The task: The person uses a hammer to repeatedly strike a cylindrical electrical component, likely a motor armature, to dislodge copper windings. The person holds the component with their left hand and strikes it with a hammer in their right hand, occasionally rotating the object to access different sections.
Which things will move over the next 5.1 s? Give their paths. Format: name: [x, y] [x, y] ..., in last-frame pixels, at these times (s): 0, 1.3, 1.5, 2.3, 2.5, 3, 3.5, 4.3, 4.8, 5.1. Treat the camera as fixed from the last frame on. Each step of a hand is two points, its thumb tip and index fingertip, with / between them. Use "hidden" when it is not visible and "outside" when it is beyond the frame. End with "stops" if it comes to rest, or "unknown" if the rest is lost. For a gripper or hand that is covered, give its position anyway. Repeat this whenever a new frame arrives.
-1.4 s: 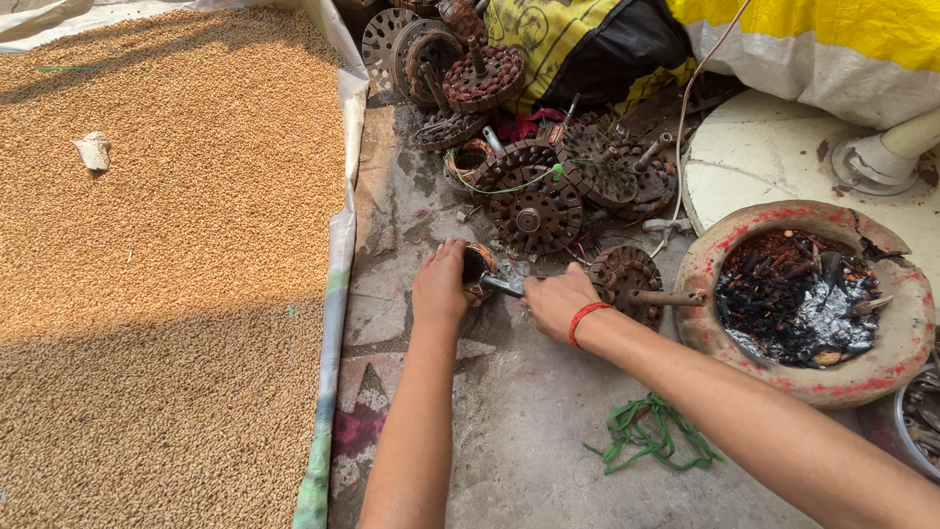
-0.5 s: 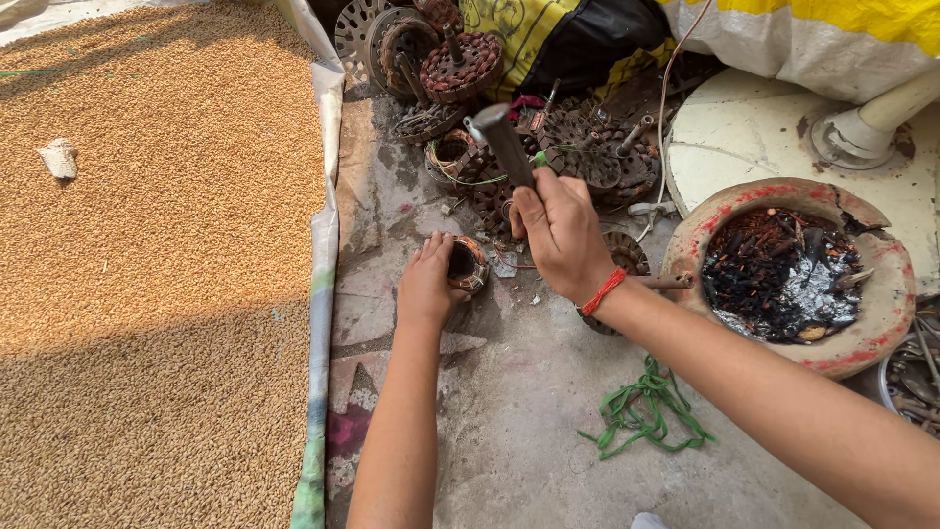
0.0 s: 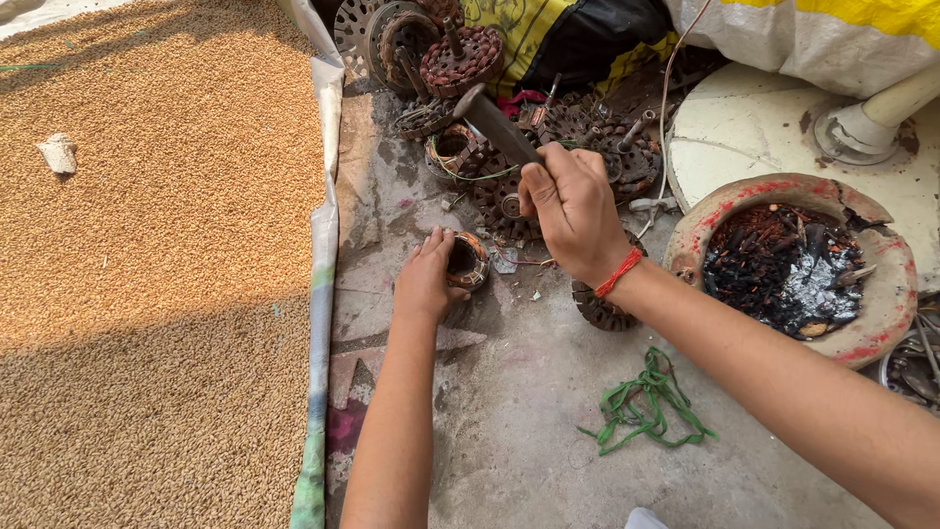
metal hammering bar with flared head: [510, 140] [497, 257] [499, 235] [514, 271] [516, 279] [509, 227] [494, 218] [506, 172] [484, 246] [521, 146]
left hand: [462, 303]/[448, 229] [459, 304]/[449, 230] [460, 302]/[448, 230] [461, 268]/[494, 238] [471, 291]/[472, 228] [478, 288]/[444, 245] [480, 269]/[430, 243] [477, 278]/[431, 245] stops
right hand: [525, 181]/[530, 199] [508, 270]/[532, 272] [509, 239]/[533, 244] [532, 287]/[527, 290] [525, 282]/[535, 278] [517, 225]/[534, 240] [503, 234]/[511, 230] [488, 209]/[499, 211] [484, 236]/[504, 237] [504, 188]/[510, 196]

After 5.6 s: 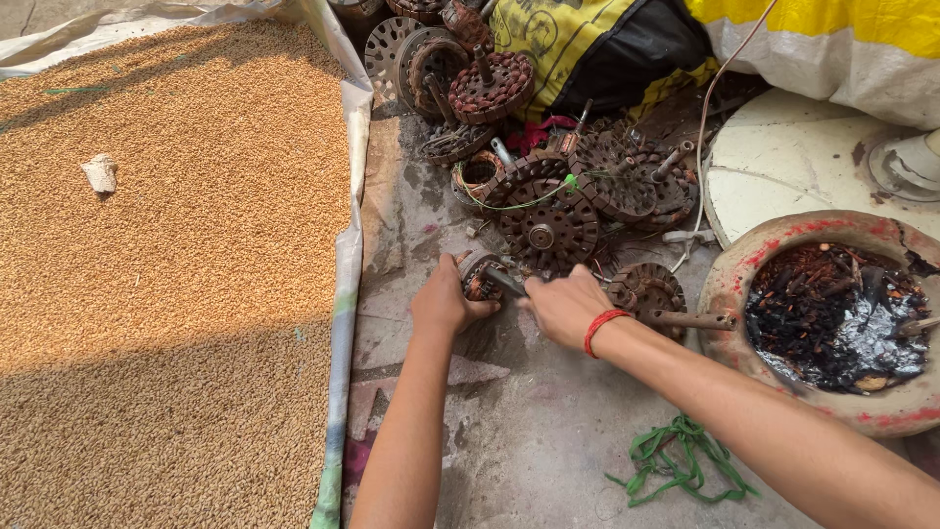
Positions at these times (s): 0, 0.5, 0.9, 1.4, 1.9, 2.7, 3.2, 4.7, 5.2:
metal hammering bar with flared head: [513, 285] [514, 267] [518, 270] [511, 235] [529, 178] [507, 237] [527, 172] [546, 342] [543, 354]
small cylindrical stator with copper windings: [480, 279] [481, 279] [481, 277] [482, 277] [482, 278] [482, 275] [488, 277] [482, 340] [487, 331]
left hand: [495, 311]/[453, 269] [495, 312]/[453, 270] [495, 312]/[456, 266] [495, 312]/[455, 267] [495, 315]/[453, 268] [498, 312]/[454, 268] [501, 315]/[459, 269] [489, 330]/[496, 311] [478, 318]/[482, 293]
right hand: [518, 270]/[534, 270] [518, 280]/[539, 284] [519, 271]/[540, 282] [519, 255]/[539, 264] [544, 215]/[556, 238] [522, 262]/[541, 275] [539, 221]/[552, 238] [552, 322]/[581, 339] [562, 342]/[571, 340]

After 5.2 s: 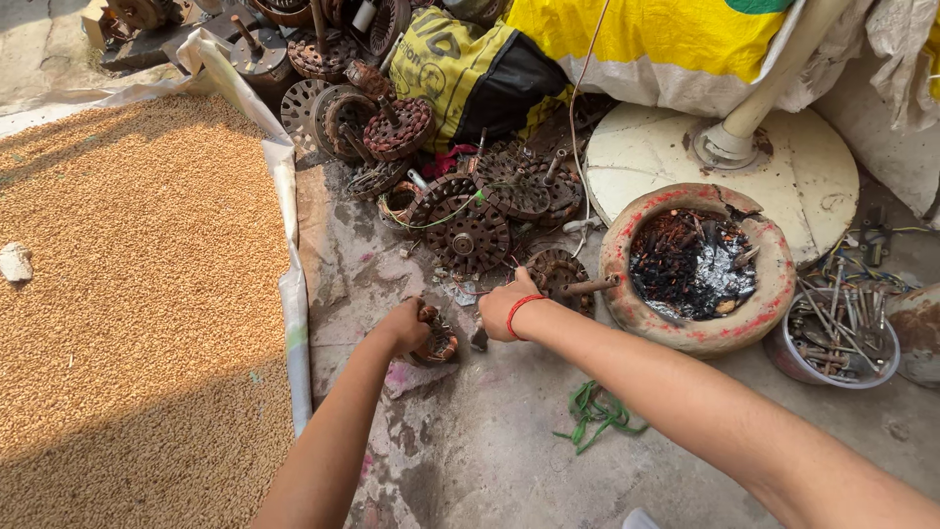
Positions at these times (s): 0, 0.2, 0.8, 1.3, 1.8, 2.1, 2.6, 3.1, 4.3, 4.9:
metal hammering bar with flared head: [480, 336] [480, 356] [482, 342] [482, 342] [482, 342] [482, 342] [482, 342] [482, 342] [482, 342] [472, 336]
small cylindrical stator with copper windings: [432, 339] [431, 340] [473, 305] [461, 297] [471, 301] [473, 301] [478, 299] [467, 295] [469, 277] [430, 294]
left hand: [422, 328]/[421, 307] [422, 325]/[410, 307] [472, 293]/[455, 273] [458, 288]/[454, 263] [470, 287]/[460, 272] [474, 291]/[468, 260] [483, 280]/[461, 267] [466, 275]/[456, 255] [466, 307]/[443, 259] [431, 316]/[406, 275]
right hand: [495, 326]/[503, 325] [481, 336]/[494, 329] [479, 302]/[485, 298] [489, 295]/[482, 281] [487, 304]/[489, 292] [496, 304]/[498, 291] [505, 294]/[495, 277] [487, 295]/[491, 270] [477, 290]/[464, 247] [495, 323]/[500, 326]

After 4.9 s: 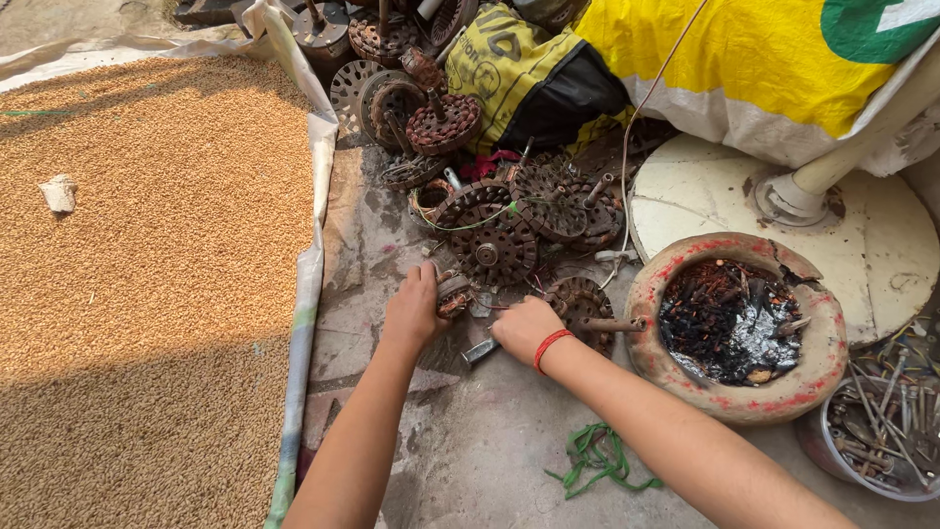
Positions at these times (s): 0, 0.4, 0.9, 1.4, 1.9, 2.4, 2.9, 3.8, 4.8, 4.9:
metal hammering bar with flared head: [485, 348] [482, 357] [475, 333] [487, 312] [489, 314] [493, 316] [487, 302] [470, 302] [450, 285] [468, 276]
small cylindrical stator with copper windings: [451, 297] [448, 298] [451, 297] [468, 298] [494, 302] [490, 296] [465, 295] [457, 290] stops
left hand: [447, 319]/[430, 274] [460, 323]/[432, 274] [454, 324]/[427, 278] [460, 329]/[449, 274] [473, 318]/[480, 305] [474, 322]/[480, 263] [452, 330]/[457, 273] [445, 321]/[447, 272] stops
right hand: [510, 339]/[515, 344] [499, 346]/[503, 347] [488, 350]/[496, 346] [489, 342]/[505, 337] [487, 335]/[500, 329] [501, 323]/[517, 324] [496, 298]/[517, 323] [471, 318]/[490, 321] [466, 303]/[484, 313] [473, 298]/[479, 313]

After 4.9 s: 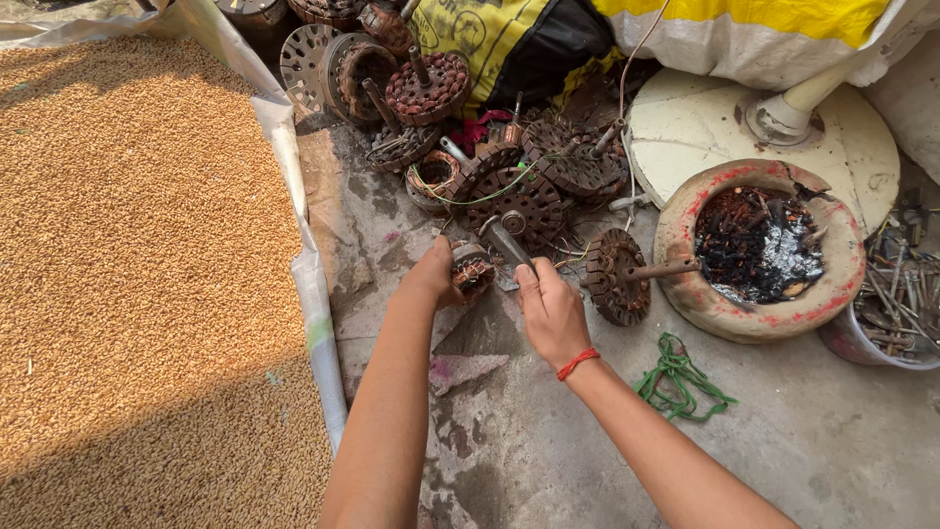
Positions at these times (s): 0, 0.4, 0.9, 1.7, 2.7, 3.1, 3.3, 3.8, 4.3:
metal hammering bar with flared head: [511, 247] [511, 241] [533, 210] [499, 275] [502, 247] [503, 274] [591, 143] [584, 134] [611, 164]
right hand: [519, 268]/[522, 283] [518, 257]/[529, 273] [551, 249]/[558, 271] [510, 294]/[528, 301] [525, 269]/[540, 279] [519, 291]/[535, 299] [581, 208]/[572, 225] [577, 200]/[563, 215] [578, 223]/[564, 239]

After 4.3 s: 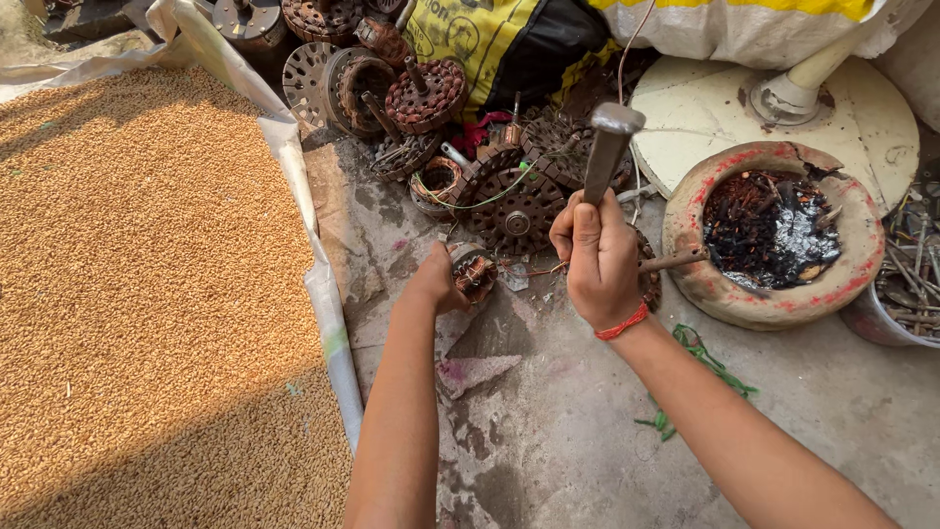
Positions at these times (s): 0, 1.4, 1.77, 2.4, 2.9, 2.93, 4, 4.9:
metal hammering bar with flared head: [605, 159] [553, 149] [507, 261] [517, 173] [519, 152] [544, 113] [529, 166] [489, 276]
right hand: [575, 220]/[564, 236] [566, 208]/[567, 233] [521, 277]/[533, 288] [540, 223]/[547, 246] [544, 202]/[554, 220] [557, 192]/[562, 211] [556, 219]/[558, 243] [506, 297]/[523, 301]

